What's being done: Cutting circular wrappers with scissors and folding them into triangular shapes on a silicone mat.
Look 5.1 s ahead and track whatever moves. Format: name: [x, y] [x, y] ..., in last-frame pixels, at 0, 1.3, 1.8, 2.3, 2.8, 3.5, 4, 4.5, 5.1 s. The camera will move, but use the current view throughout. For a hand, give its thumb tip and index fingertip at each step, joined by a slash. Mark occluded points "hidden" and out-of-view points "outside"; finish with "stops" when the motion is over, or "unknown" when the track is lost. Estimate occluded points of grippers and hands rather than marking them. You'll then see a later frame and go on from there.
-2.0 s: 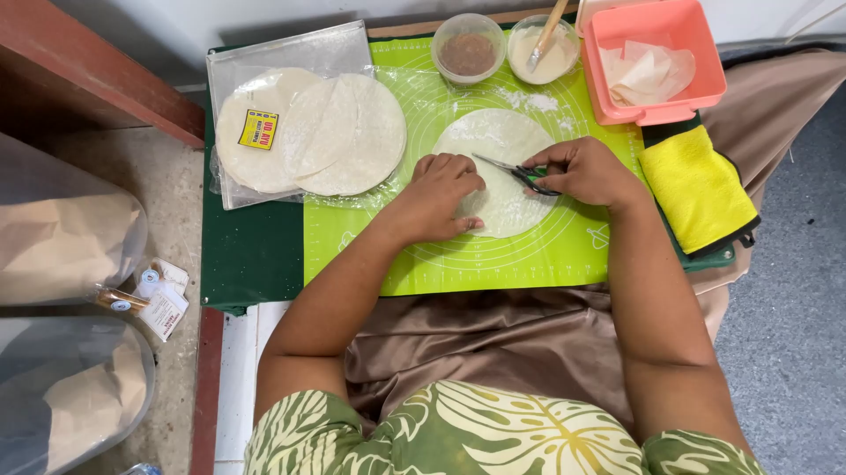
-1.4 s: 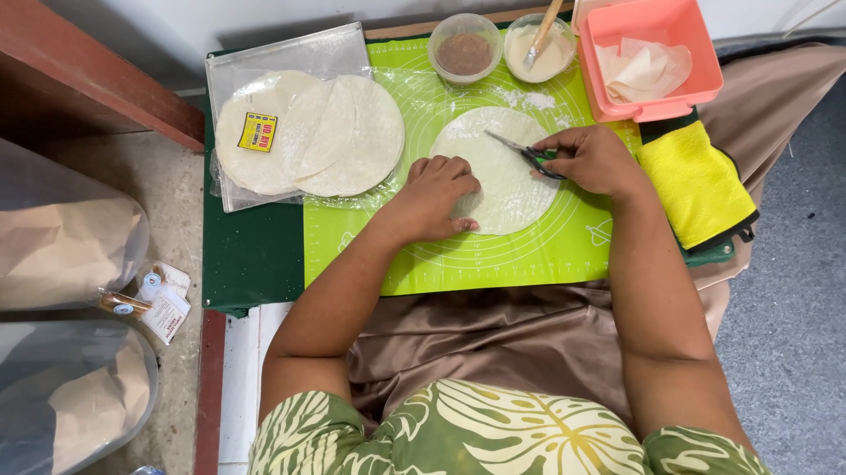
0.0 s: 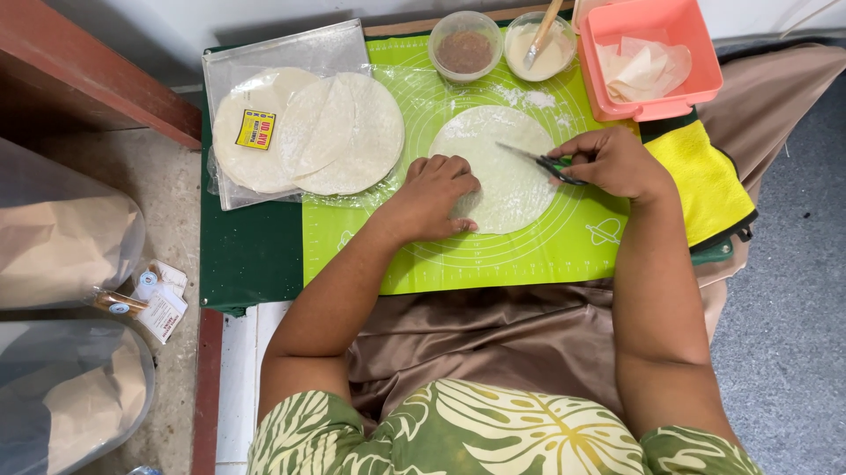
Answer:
scissors with black and green handles: [543, 162] [536, 169] [532, 145] [533, 136] [542, 136] [557, 135] [542, 145] [545, 140] [525, 161]
right hand: [562, 176]/[554, 155] [560, 184]/[548, 163] [553, 167]/[546, 147] [551, 159]/[546, 139] [560, 157]/[553, 139] [573, 156]/[568, 137] [562, 165]/[555, 142] [563, 161]/[556, 140] [550, 177]/[540, 156]

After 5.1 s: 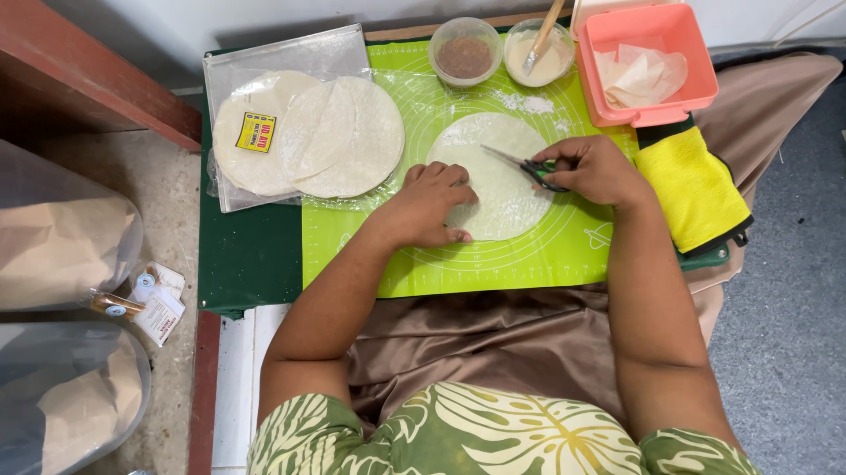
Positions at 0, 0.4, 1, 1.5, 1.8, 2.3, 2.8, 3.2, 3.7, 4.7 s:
scissors with black and green handles: [524, 165] [537, 138] [530, 159] [527, 162] [515, 170] [505, 173] [524, 145] [506, 153] [491, 164] [514, 149]
right hand: [548, 181]/[538, 160] [553, 160]/[548, 139] [549, 176]/[538, 155] [550, 177]/[539, 157] [535, 184]/[525, 163] [526, 190]/[516, 169] [537, 165]/[529, 144] [523, 172]/[516, 155] [510, 182]/[502, 166] [530, 168]/[523, 150]

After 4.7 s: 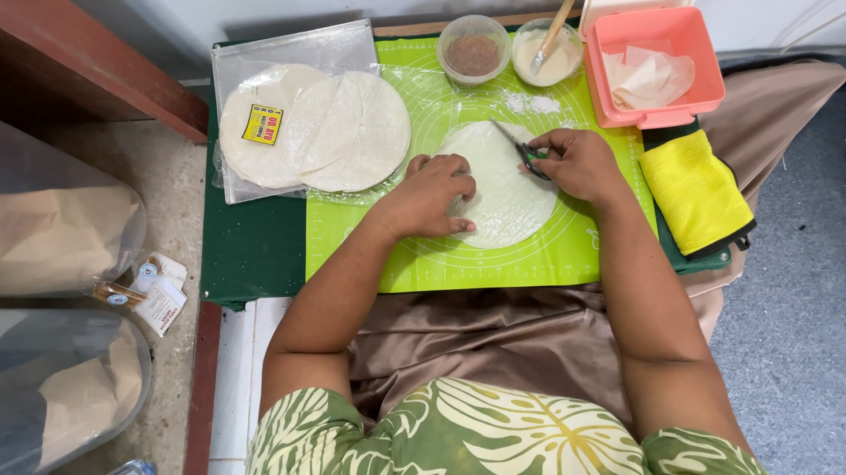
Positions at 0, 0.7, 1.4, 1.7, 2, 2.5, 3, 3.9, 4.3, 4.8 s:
scissors with black and green handles: [520, 148] [495, 169] [507, 162] [517, 154] [530, 151] [520, 163] [532, 155] [546, 133] [533, 157] [526, 163]
round white pastry wrapper: [493, 183] [491, 183] [493, 184] [493, 184] [494, 183] [495, 185] [494, 184] [476, 149] [476, 159] [477, 161]
left hand: [471, 227]/[465, 204] [473, 229]/[466, 203] [471, 228]/[466, 204] [471, 230]/[466, 204] [471, 231]/[466, 205] [472, 231]/[467, 204] [471, 230]/[466, 205] [480, 200]/[476, 166] [483, 203]/[476, 173] [480, 207]/[469, 185]
right hand: [536, 167]/[529, 149] [517, 185]/[509, 167] [525, 180]/[517, 162] [535, 174]/[527, 157] [548, 172]/[540, 156] [540, 182]/[533, 165] [552, 176]/[546, 158] [551, 157]/[553, 135] [546, 177]/[541, 155] [545, 183]/[537, 165]

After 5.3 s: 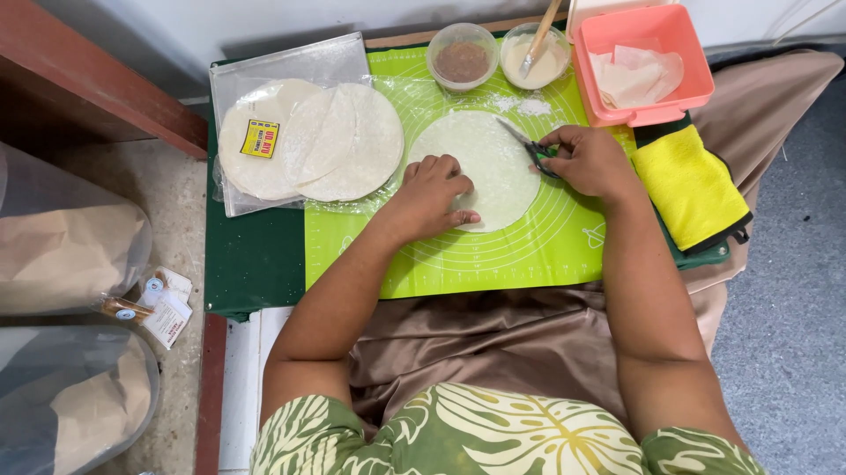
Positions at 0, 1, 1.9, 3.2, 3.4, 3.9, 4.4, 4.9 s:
scissors with black and green handles: [530, 145] [511, 154] [508, 158] [532, 144] [517, 164] [530, 149] [531, 153] [524, 167]
right hand: [547, 167]/[541, 149] [529, 174]/[523, 155] [524, 179]/[518, 158] [547, 165]/[542, 145] [535, 180]/[526, 162] [550, 168]/[542, 149] [549, 174]/[541, 153] [547, 185]/[536, 164]

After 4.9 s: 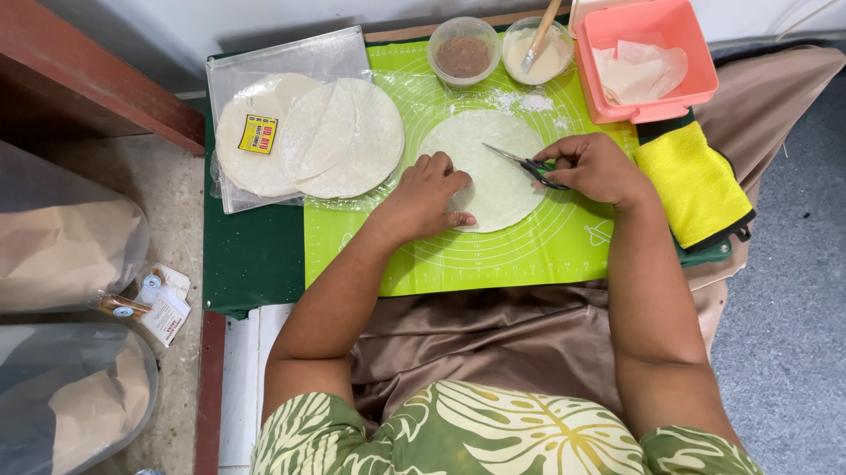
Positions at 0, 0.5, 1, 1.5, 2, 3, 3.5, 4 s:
scissors with black and green handles: [525, 164] [516, 156] [519, 134] [504, 170] [503, 162] [522, 160] [555, 132] [546, 135]
round white pastry wrapper: [484, 170] [482, 170] [484, 169] [482, 167] [481, 166] [481, 166] [490, 187] [496, 175]
left hand: [473, 218]/[466, 185] [472, 218]/[467, 186] [473, 217]/[468, 185] [468, 219]/[465, 181] [466, 224]/[461, 181] [463, 226]/[460, 183] [458, 246]/[462, 206] [461, 195]/[460, 194]
right hand: [548, 182]/[537, 161] [537, 175]/[531, 156] [532, 152]/[532, 134] [526, 187]/[515, 168] [520, 180]/[514, 161] [542, 179]/[533, 160] [569, 156]/[571, 136] [547, 155]/[547, 135]

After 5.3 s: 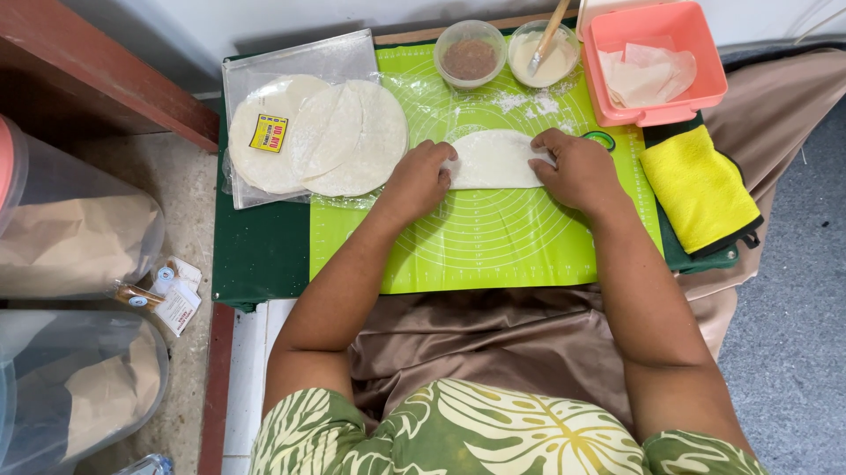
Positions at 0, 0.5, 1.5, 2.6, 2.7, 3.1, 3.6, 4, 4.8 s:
scissors with black and green handles: [590, 140] [590, 140] [563, 144] [561, 135] [555, 136] [533, 148] [508, 172] [510, 153] [508, 150]
round white pastry wrapper: [496, 160] [495, 159] [481, 152] [478, 155] [487, 166] [490, 173] stops
left hand: [444, 175]/[452, 159] [456, 172]/[457, 161] [499, 221]/[505, 187] [485, 182]/[479, 184] [481, 187]/[485, 191] [448, 170]/[454, 167] [464, 195]/[467, 191] [467, 198]/[467, 190] [467, 202]/[466, 192]
right hand: [539, 162]/[536, 145] [539, 161]/[539, 144] [585, 154]/[583, 133] [579, 161]/[592, 140] [571, 159]/[588, 136] [551, 165]/[562, 145] [528, 183]/[519, 168] [528, 168]/[521, 152] [529, 162]/[522, 145]

